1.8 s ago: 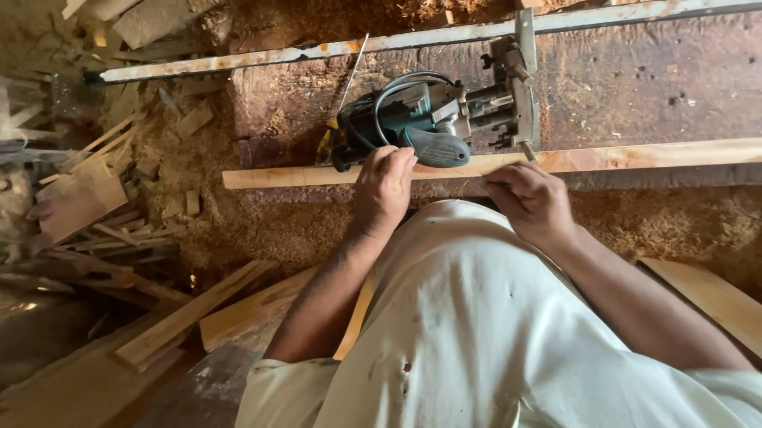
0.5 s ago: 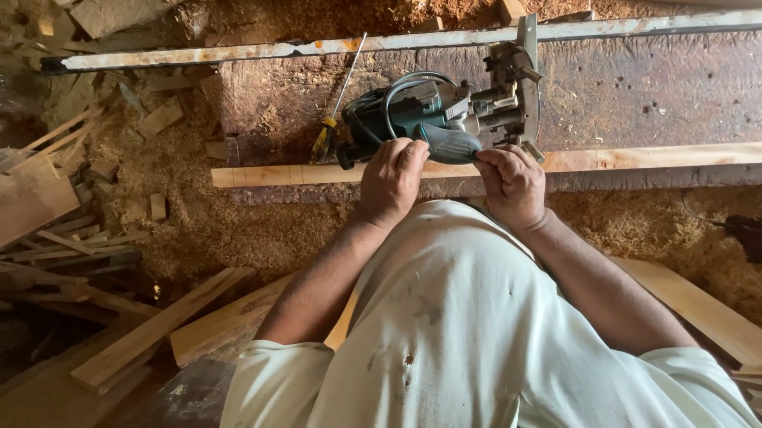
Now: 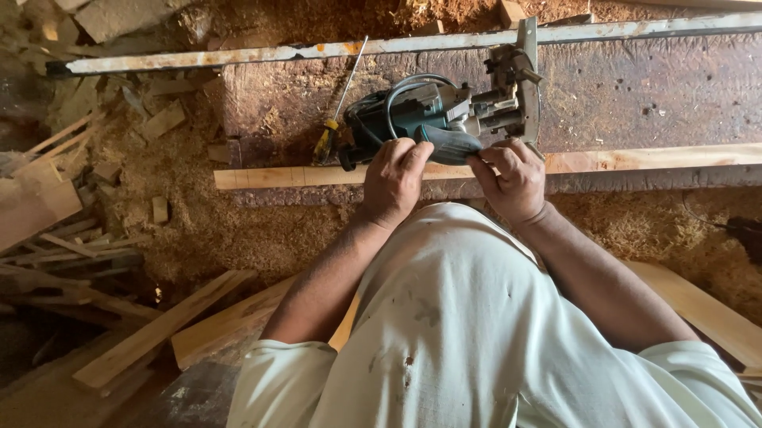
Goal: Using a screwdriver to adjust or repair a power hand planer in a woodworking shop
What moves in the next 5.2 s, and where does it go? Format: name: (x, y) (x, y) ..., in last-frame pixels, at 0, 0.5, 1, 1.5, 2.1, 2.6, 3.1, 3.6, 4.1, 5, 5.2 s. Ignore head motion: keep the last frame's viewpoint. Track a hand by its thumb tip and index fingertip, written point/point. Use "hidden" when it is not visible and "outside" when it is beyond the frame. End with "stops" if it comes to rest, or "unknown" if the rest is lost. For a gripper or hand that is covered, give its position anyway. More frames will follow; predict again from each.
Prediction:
yellow-handled screwdriver: (336, 114) (336, 114) (336, 114) (336, 114) (336, 114) (336, 114) (336, 114) (336, 114) (338, 105) (437, 260) (448, 264)
left hand: (430, 154)/(430, 146) (427, 154)/(422, 148) (432, 153)/(435, 136) (437, 154)/(429, 146) (441, 157)/(437, 147) (438, 156)/(429, 155) (433, 150)/(430, 150) (318, 117)/(314, 114) (321, 116)/(319, 119) (420, 322)/(414, 295) (435, 329)/(429, 302)
right hand: (472, 155)/(484, 156) (476, 157)/(481, 153) (476, 163)/(487, 160) (484, 155)/(495, 159) (482, 150)/(491, 156) (476, 152)/(485, 148) (472, 155)/(484, 149) (489, 160)/(496, 161) (488, 155)/(494, 159) (482, 162)/(478, 148) (482, 160)/(478, 148)

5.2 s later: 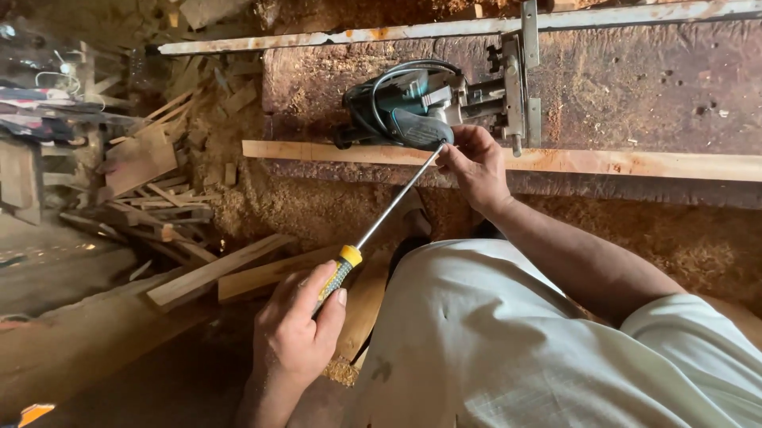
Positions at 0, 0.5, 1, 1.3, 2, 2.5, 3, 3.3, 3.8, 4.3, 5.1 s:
yellow-handled screwdriver: (366, 237) (373, 241) (378, 239) (410, 237) (405, 247) (406, 251) (405, 243) (416, 238) (433, 224) (433, 247) (430, 239)
left hand: (338, 289)/(332, 264) (349, 293)/(342, 268) (358, 289)/(348, 265) (397, 299)/(402, 273) (414, 326)/(376, 275) (403, 313)/(401, 288) (396, 298)/(405, 289) (415, 306)/(403, 281) (431, 289)/(410, 261) (448, 323)/(423, 286) (424, 341)/(422, 289)
right hand: (443, 147)/(448, 136) (443, 148)/(449, 138) (443, 149)/(448, 140) (410, 252)/(394, 214) (403, 255)/(393, 243) (398, 270)/(385, 244) (405, 267)/(387, 240) (411, 255)/(389, 232) (427, 263)/(416, 224) (420, 154)/(433, 109) (423, 154)/(428, 108)

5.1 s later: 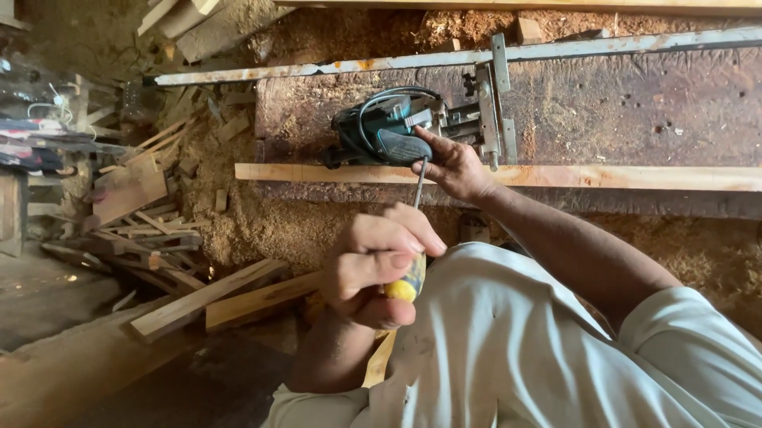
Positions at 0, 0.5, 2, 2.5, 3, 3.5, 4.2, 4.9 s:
teal and black power router: (411, 128) (411, 126) (429, 112) (427, 110) (429, 107) (427, 107) (425, 116) (405, 122)
yellow-handled screwdriver: (412, 232) (401, 220) (418, 219) (411, 214) (414, 216) (406, 219) (379, 235) (324, 235)
left hand: (409, 322)/(406, 275) (399, 321)/(395, 272) (411, 289)/(413, 236) (418, 270)/(412, 226) (416, 262)/(408, 217) (398, 259)/(398, 243) (369, 278)/(368, 252) (313, 272)/(313, 242)
right hand: (408, 171)/(412, 128) (407, 168)/(413, 129) (414, 158)/(408, 131) (415, 155)/(409, 129) (415, 155)/(408, 130) (415, 154)/(410, 130) (416, 156)/(418, 126) (387, 155)/(395, 127)

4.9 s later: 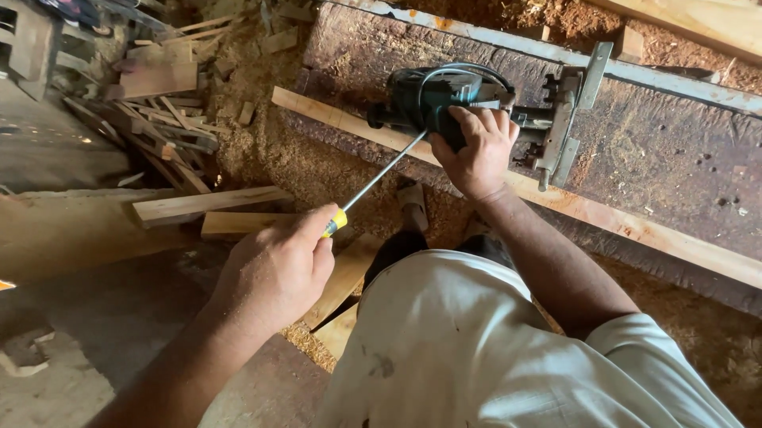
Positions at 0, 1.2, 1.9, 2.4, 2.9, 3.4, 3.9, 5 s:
yellow-handled screwdriver: (346, 208) (362, 193) (342, 197) (346, 203) (345, 194) (352, 187) (352, 196) (346, 184)
left hand: (324, 242)/(334, 211) (339, 229)/(335, 208) (299, 250)/(312, 214) (315, 263)/(339, 222) (324, 265)/(315, 205) (319, 218)/(325, 192) (334, 231)/(334, 199) (318, 216)/(335, 188)
right hand: (434, 138)/(454, 110) (349, 224)/(342, 189) (325, 219)/(324, 186) (339, 212)/(328, 191) (334, 210)/(331, 194) (434, 132)/(442, 101) (435, 131)/(441, 107) (437, 139)/(439, 109)

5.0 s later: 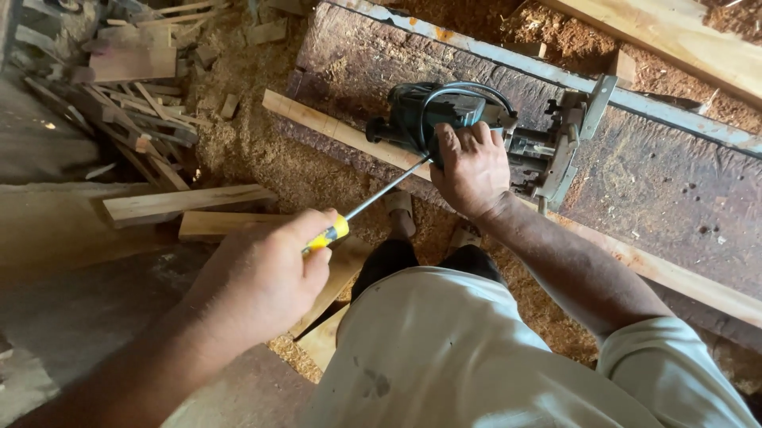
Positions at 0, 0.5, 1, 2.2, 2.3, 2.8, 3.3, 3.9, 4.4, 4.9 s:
teal and black power router: (473, 128) (461, 129) (461, 120) (549, 75) (559, 81) (604, 86) (595, 99) (582, 104) (507, 121) (497, 122)
yellow-handled screwdriver: (349, 216) (274, 162) (278, 55) (363, 84) (363, 84) (363, 84) (363, 84) (363, 84) (363, 84) (375, 68)
left hand: (319, 252)/(337, 220) (238, 203)/(245, 168) (265, 92)/(268, 59) outside/(499, 18) outside/(504, 19) outside/(533, 24) (533, 31)/(527, 19) (539, 62)/(553, 31) (510, 138)/(520, 116) (358, 60)/(354, 43)
right hand: (439, 161)/(442, 131) (433, 157)/(454, 122) (440, 158)/(459, 133) (639, 124)/(703, 86) (651, 127)/(713, 94) (642, 131)/(689, 127) (664, 136)/(677, 111) (739, 161)/(696, 106) (494, 192)/(574, 144) (474, 159)/(543, 124)

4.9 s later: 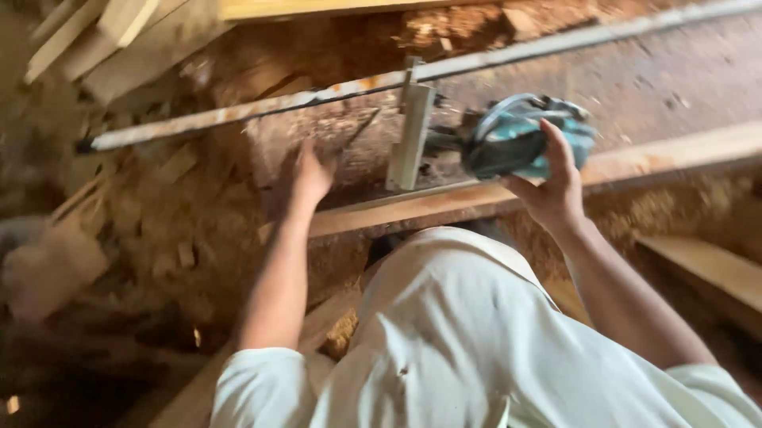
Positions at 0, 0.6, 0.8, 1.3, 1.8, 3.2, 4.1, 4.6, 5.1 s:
teal and black power router: (498, 140) (512, 138) (512, 138) (529, 137) (535, 138) (569, 134) (567, 141) (566, 146) (629, 147)
yellow-handled screwdriver: (338, 152) (274, 130) (368, 236) (458, 248) (499, 231) (537, 271) (552, 251) (568, 247) (588, 242)
left hand: (338, 162)/(321, 149) (282, 180)/(267, 159) (372, 278)/(371, 246) (506, 283)/(523, 248) (606, 244)/(592, 222) (668, 307)/(652, 262) (719, 324)/(669, 287) (738, 328)/(752, 309) outside
right hand: (501, 180)/(549, 123) (539, 196)/(570, 161) (531, 179)/(544, 124) (528, 156)/(526, 124) (526, 155)/(527, 128) (538, 163)/(542, 141) (536, 183)/(533, 139) (533, 187)/(534, 141) (652, 288)/(674, 223)

